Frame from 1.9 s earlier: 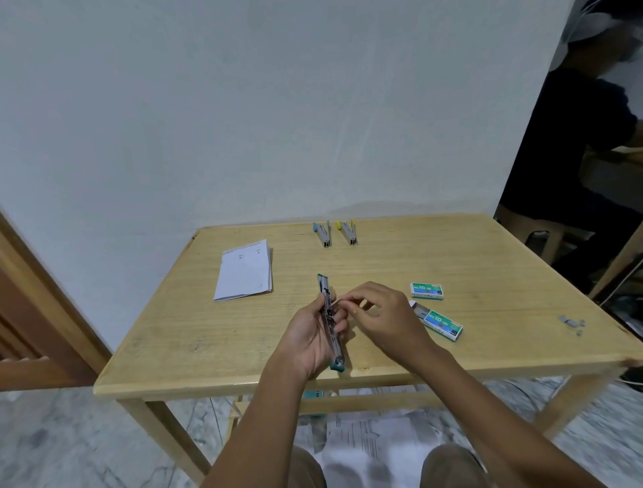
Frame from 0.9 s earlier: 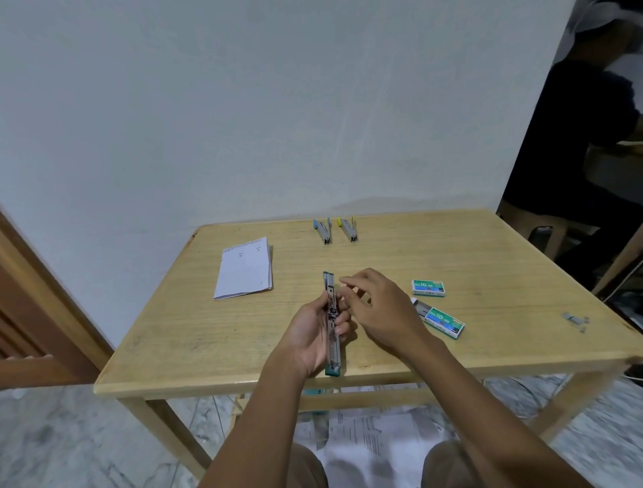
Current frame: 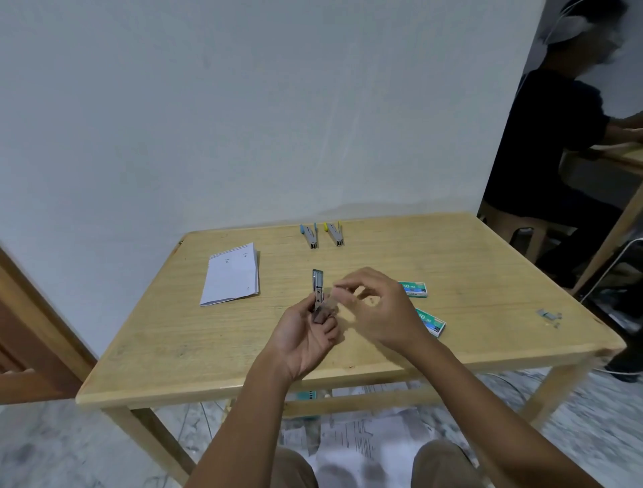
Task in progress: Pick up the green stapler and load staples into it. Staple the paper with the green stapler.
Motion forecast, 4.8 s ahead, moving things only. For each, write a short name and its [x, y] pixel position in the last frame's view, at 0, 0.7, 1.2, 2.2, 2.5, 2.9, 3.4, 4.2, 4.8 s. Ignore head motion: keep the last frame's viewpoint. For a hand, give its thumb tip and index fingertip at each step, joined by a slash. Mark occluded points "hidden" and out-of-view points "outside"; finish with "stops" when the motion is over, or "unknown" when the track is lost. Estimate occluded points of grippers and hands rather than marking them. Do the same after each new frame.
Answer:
green stapler: [320, 298] [331, 295] [334, 284] [342, 250] [341, 254] [352, 255] [361, 278] [373, 268] [361, 296]
folded white paper: [230, 275] [230, 275] [230, 275] [233, 265] [272, 250] [279, 257] [297, 298] [313, 288] [305, 284]
left hand: [322, 293]/[337, 298] [332, 295]/[353, 300] [323, 291]/[343, 301] [221, 270]/[224, 268] [257, 254]/[264, 241] [271, 266]/[274, 236] [269, 276]/[285, 266] [296, 275]/[300, 273] [301, 290]/[301, 284]
right hand: [334, 292]/[332, 288] [336, 264]/[327, 283] [334, 252]/[333, 263] [317, 241]/[325, 262] [314, 248]/[319, 254] [323, 253]/[324, 249] [349, 281]/[333, 275] [340, 262]/[341, 270] [326, 291]/[333, 301]

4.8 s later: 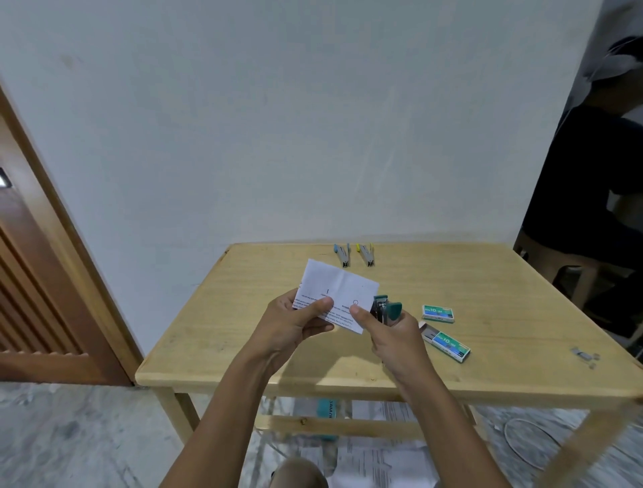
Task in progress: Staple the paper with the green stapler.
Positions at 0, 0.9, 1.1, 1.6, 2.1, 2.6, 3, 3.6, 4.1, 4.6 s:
green stapler: [387, 312] [377, 322] [375, 328] [336, 330] [340, 327] [349, 341] [349, 342] [351, 342] [372, 325] [355, 324]
folded white paper: [337, 295] [331, 301] [311, 295] [308, 294] [313, 294] [314, 296] [314, 296] [315, 298] [322, 306] [261, 293]
left hand: [332, 301]/[332, 297] [343, 321]/[346, 323] [327, 314]/[328, 315] [323, 312]/[329, 313] [329, 312]/[334, 315] [319, 308]/[320, 313] [318, 307]/[316, 316] [319, 309]/[320, 314] [320, 312]/[328, 313] [254, 295]/[239, 280]
right hand: [354, 304]/[360, 314] [348, 314]/[349, 317] [351, 321]/[351, 326] [325, 324]/[327, 320] [328, 312]/[325, 322] [334, 313]/[335, 330] [332, 311]/[336, 328] [337, 305]/[331, 328] [346, 316]/[345, 320] [341, 318]/[349, 291]

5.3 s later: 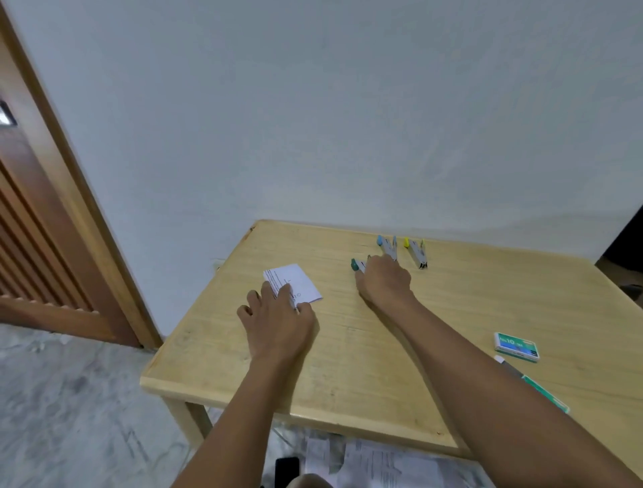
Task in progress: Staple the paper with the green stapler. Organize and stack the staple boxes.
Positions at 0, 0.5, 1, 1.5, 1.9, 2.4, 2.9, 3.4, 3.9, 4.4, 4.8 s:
green stapler: [361, 267] [363, 267] [362, 248] stops
folded white paper: [293, 285] [292, 286] [293, 285] [305, 262] [309, 240] stops
green and blue staple box: [539, 389] [539, 389] [539, 389] [539, 389] [539, 389] [539, 389] [533, 391] [533, 399] [529, 402] [541, 407] [538, 414]
left hand: [297, 303]/[289, 289] [316, 298]/[285, 299] [308, 301]/[287, 301] [317, 275]/[292, 269] [322, 251]/[298, 248] [337, 300]/[315, 296] [478, 360]/[460, 343] [493, 376]/[484, 369] [496, 380]/[489, 374] [524, 400]/[509, 376] [545, 421]/[519, 389]
right hand: [364, 270]/[371, 274] [367, 281]/[368, 270] [364, 261]/[365, 254] [361, 280]/[365, 270] [362, 280]/[364, 269] [378, 293]/[372, 290] [524, 394]/[533, 369] [530, 402]/[525, 372] [522, 403]/[516, 372] [533, 408]/[519, 378] [524, 412]/[510, 379]

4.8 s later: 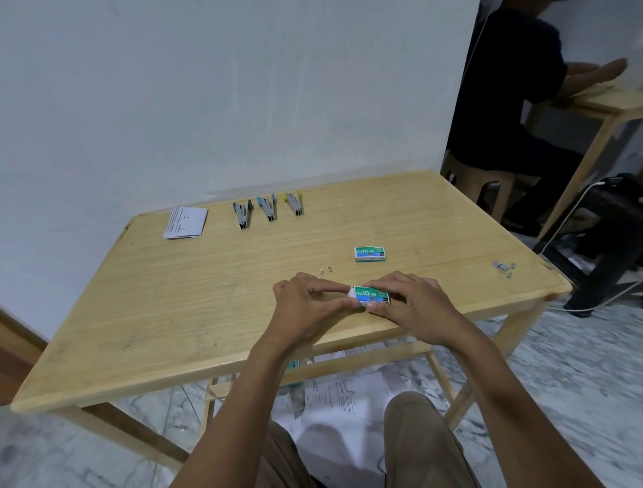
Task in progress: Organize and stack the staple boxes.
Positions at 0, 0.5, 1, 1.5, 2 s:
green and blue staple box: [370, 296] [374, 268] [370, 258] [372, 281] [342, 288]
green and blue staple box: [370, 253] [370, 253] [366, 267] [366, 291] [338, 297]
left hand: [364, 297]/[354, 283] [359, 293]/[346, 269] [351, 282]/[333, 254] [334, 286]/[337, 283] [307, 301]/[313, 296]
right hand: [367, 299]/[360, 279] [369, 276]/[370, 256] [366, 264]/[367, 248] [368, 287]/[370, 269] [337, 293]/[339, 274]

